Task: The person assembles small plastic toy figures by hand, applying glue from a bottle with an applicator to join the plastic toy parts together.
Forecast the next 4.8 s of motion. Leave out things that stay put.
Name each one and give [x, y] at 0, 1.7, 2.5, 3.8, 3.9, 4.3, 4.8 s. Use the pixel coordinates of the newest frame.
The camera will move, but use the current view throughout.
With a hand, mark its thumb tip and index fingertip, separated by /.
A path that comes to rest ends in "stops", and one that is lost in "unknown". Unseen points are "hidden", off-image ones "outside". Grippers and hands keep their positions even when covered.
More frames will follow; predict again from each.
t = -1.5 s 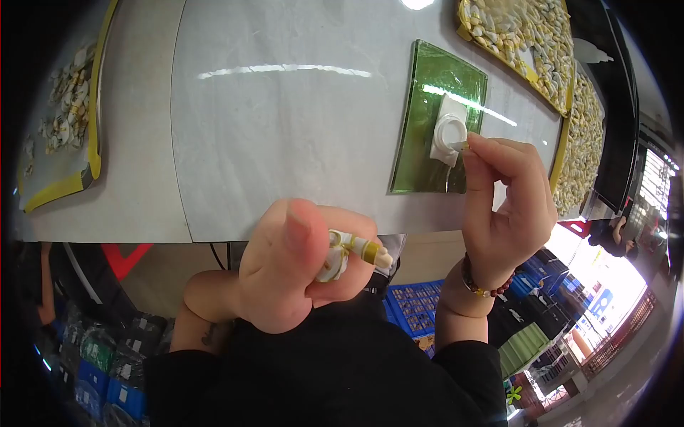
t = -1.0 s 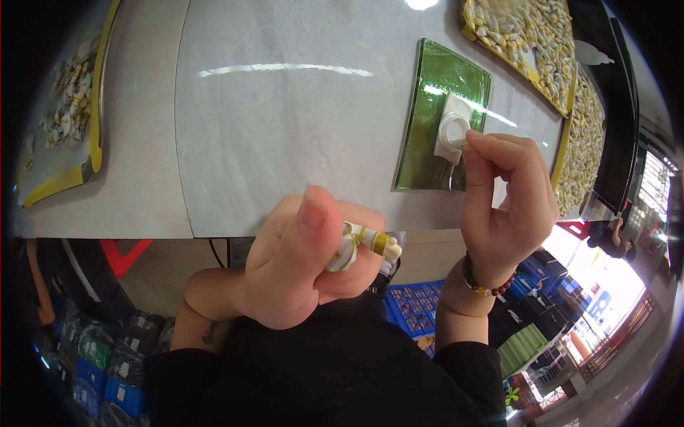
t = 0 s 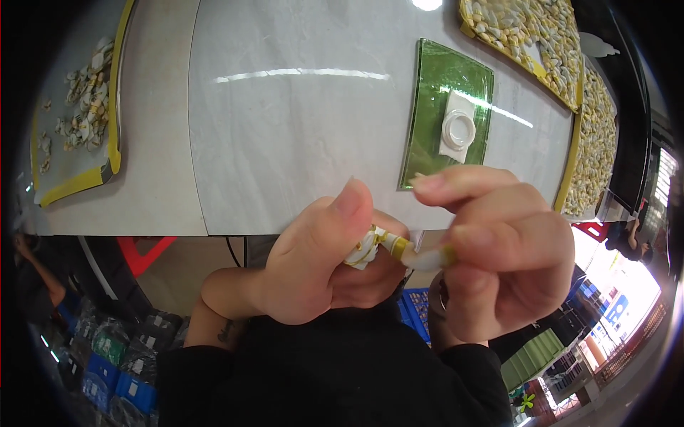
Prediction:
white and gold toy torso: [368, 246] [384, 282] [401, 305] [407, 295] [413, 295] [427, 299] [414, 314]
white and gold toy arm: [436, 257] [412, 304] [436, 338] [435, 328] [438, 328] [456, 341] [425, 360]
left hand: [350, 157]/[336, 287] [381, 303]/[421, 304] [341, 351]/[435, 356] [406, 341]/[462, 243] [406, 339]/[458, 233] [409, 328]/[421, 307] [425, 335]/[414, 324]
right hand: [452, 302]/[470, 252] [426, 280]/[440, 288] [392, 357]/[468, 327] [418, 357]/[460, 332] [430, 354]/[467, 324] [438, 373]/[473, 340] [399, 389]/[444, 364]

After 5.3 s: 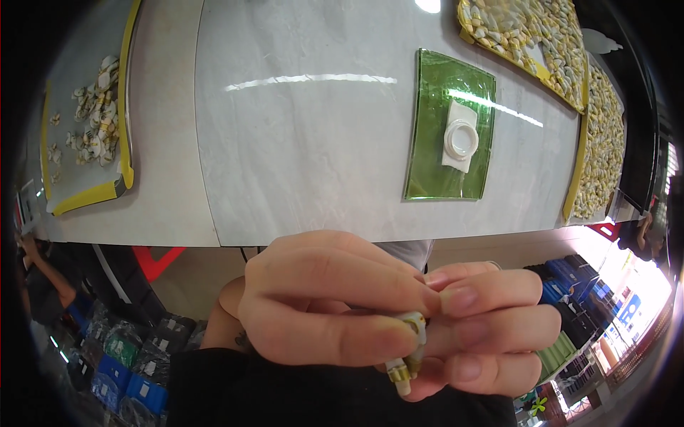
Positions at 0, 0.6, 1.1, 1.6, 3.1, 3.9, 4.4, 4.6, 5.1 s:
white and gold toy torso: [410, 329] [398, 331] [395, 328] [394, 335] [392, 345] [394, 323] [391, 320] [396, 323] [393, 305]
white and gold toy arm: [398, 369] [389, 369] [387, 368] [388, 374] [416, 371] [421, 343] [428, 323] [430, 335] [413, 329]
left hand: [401, 330]/[394, 328] [391, 328]/[345, 323] [378, 321]/[370, 314] [372, 327]/[388, 325] [377, 382]/[405, 317] [373, 404]/[374, 307] [378, 400]/[366, 310] [386, 389]/[381, 301] [402, 369]/[381, 306]
right hand: [378, 405]/[448, 366] [368, 384]/[421, 353] [368, 379]/[430, 348] [358, 376]/[430, 354] [412, 365]/[443, 347] [412, 350]/[449, 304] [420, 341]/[439, 286] [424, 329]/[449, 295] [405, 322]/[439, 311]

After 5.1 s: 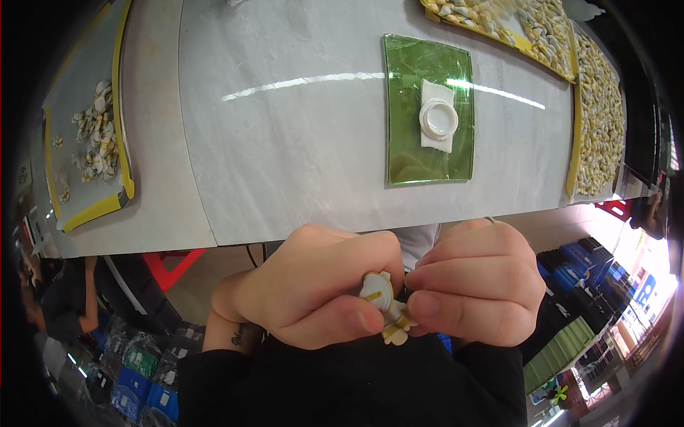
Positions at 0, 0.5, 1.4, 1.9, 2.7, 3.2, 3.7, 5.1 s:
white and gold toy torso: [377, 292] [390, 284] [380, 329] [397, 323] [384, 312] [384, 296] [400, 346] [373, 305]
white and gold toy arm: [400, 317] [416, 312] [355, 322] [374, 320] [408, 315] [403, 290] hidden [396, 300]
left hand: [373, 356]/[372, 295] [411, 327]/[367, 301] [388, 336]/[350, 329] [412, 286]/[390, 337] [385, 317]/[414, 321] [373, 285]/[401, 297] [405, 323]/[403, 340] [389, 276]/[337, 318]
right hand: [394, 311]/[426, 297] [407, 317]/[413, 290] [352, 340]/[361, 358] [365, 322]/[410, 307] [393, 338]/[416, 311] [383, 299]/[405, 272] [403, 302]/[431, 298] [394, 310]/[400, 293]

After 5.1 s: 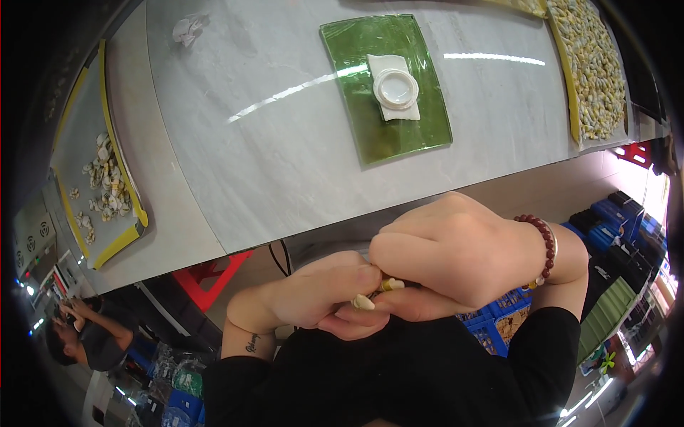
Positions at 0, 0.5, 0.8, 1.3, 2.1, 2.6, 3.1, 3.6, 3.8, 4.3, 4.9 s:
white and gold toy torso: [370, 291] [281, 298] [316, 315] [303, 260] [290, 269] [289, 265] [326, 291] [336, 292] [339, 292] [350, 306] [348, 306]
white and gold toy arm: [391, 284] [535, 193] [450, 227] [460, 113] [417, 99] [404, 99] [365, 298] [379, 301] [384, 297] [374, 297] [374, 296]
left hand: [379, 260]/[338, 309] [243, 278]/[259, 319] [297, 285]/[303, 325] [254, 295]/[372, 225] [286, 326]/[307, 233] [280, 328]/[293, 233] [324, 328]/[323, 267] [339, 329]/[337, 261] [343, 331]/[341, 264] [368, 310]/[352, 270] [358, 308]/[349, 272]
right hand: [390, 295]/[394, 276] [536, 181]/[513, 230] [440, 241]/[417, 214] [470, 134]/[469, 109] [445, 100]/[435, 91] [438, 100]/[425, 93] [364, 308]/[393, 291] [381, 308]/[400, 302] [384, 309]/[398, 302] [377, 296]/[400, 301] [370, 295]/[399, 292]

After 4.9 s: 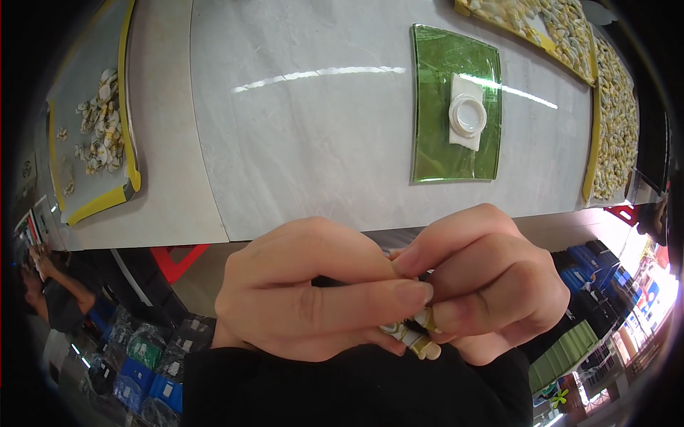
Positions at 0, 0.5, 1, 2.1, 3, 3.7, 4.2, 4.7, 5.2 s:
white and gold toy torso: [395, 326] [393, 323] [390, 329] [401, 302] [417, 320] [435, 292] [429, 292] [425, 291] [425, 298]
white and gold toy arm: [425, 318] [430, 313] [427, 321] [415, 328] [381, 322] [406, 304] [400, 305] [397, 306] [403, 315]
left hand: [400, 327]/[406, 293] [404, 350]/[393, 292] [401, 350]/[389, 297] [387, 317]/[398, 270] [355, 288]/[395, 275] [359, 349]/[370, 216] [391, 350]/[397, 248] [393, 352]/[394, 252] [398, 361]/[391, 266]
right hand: [422, 317]/[451, 317] [438, 320]/[452, 296] [433, 320]/[440, 300] [381, 347]/[429, 320] [355, 309]/[444, 328] [393, 311]/[460, 298] [405, 299]/[444, 295] [403, 301]/[441, 297] [400, 314]/[437, 296]

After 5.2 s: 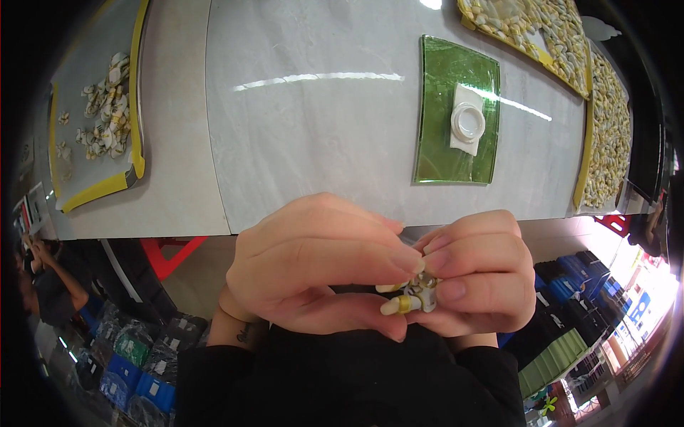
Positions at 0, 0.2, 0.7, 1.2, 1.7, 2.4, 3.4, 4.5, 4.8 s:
white and gold toy torso: [423, 289] [421, 303] [415, 316] [414, 322] [423, 306] [421, 309] [400, 303] [407, 292] [410, 296]
white and gold toy arm: [403, 305] [411, 314] [406, 327] [401, 335] [413, 314] [414, 320] [386, 322] [391, 310] [389, 309]
left hand: [397, 352]/[393, 258] [399, 356]/[394, 279] [395, 357]/[395, 291] [391, 365]/[398, 303] [412, 359]/[401, 280] [404, 359]/[389, 277] [378, 344]/[386, 286] [372, 348]/[376, 267] [377, 355]/[384, 267]
right hand: [399, 306]/[436, 286] [395, 316]/[421, 282] [390, 309]/[420, 299] [404, 303]/[415, 308] [398, 320]/[418, 288] [399, 332]/[418, 290] [372, 308]/[410, 310] [368, 307]/[421, 294] [357, 317]/[434, 295]

